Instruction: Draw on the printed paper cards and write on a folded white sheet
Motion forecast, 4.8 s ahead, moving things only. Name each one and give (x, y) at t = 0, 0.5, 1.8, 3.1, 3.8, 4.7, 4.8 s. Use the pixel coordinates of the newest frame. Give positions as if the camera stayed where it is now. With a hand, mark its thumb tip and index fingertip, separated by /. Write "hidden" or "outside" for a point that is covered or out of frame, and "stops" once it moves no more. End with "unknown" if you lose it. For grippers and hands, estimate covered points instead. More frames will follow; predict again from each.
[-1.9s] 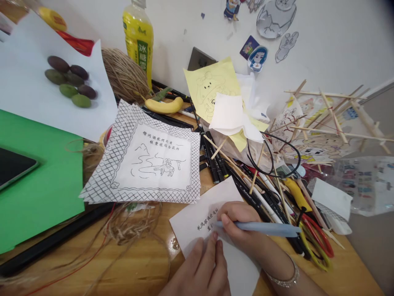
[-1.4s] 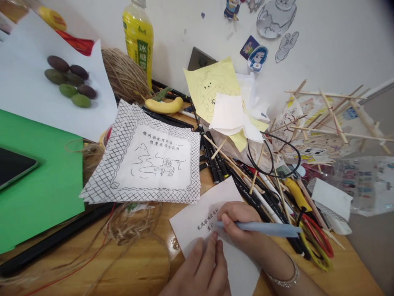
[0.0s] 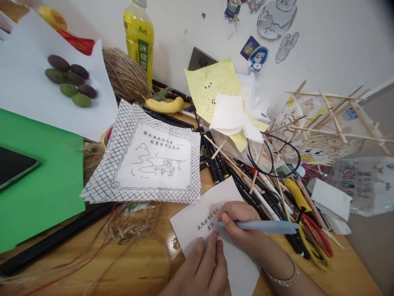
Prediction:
light blue pen: (258, 225) (258, 226) hidden (260, 225) (260, 225) (289, 196) (287, 196)
left hand: (227, 276)/(222, 264) (228, 277)/(224, 262) (228, 278)/(222, 265) (227, 280)/(223, 266) (225, 281)/(224, 262) (225, 281)/(230, 271) (224, 281)/(227, 268)

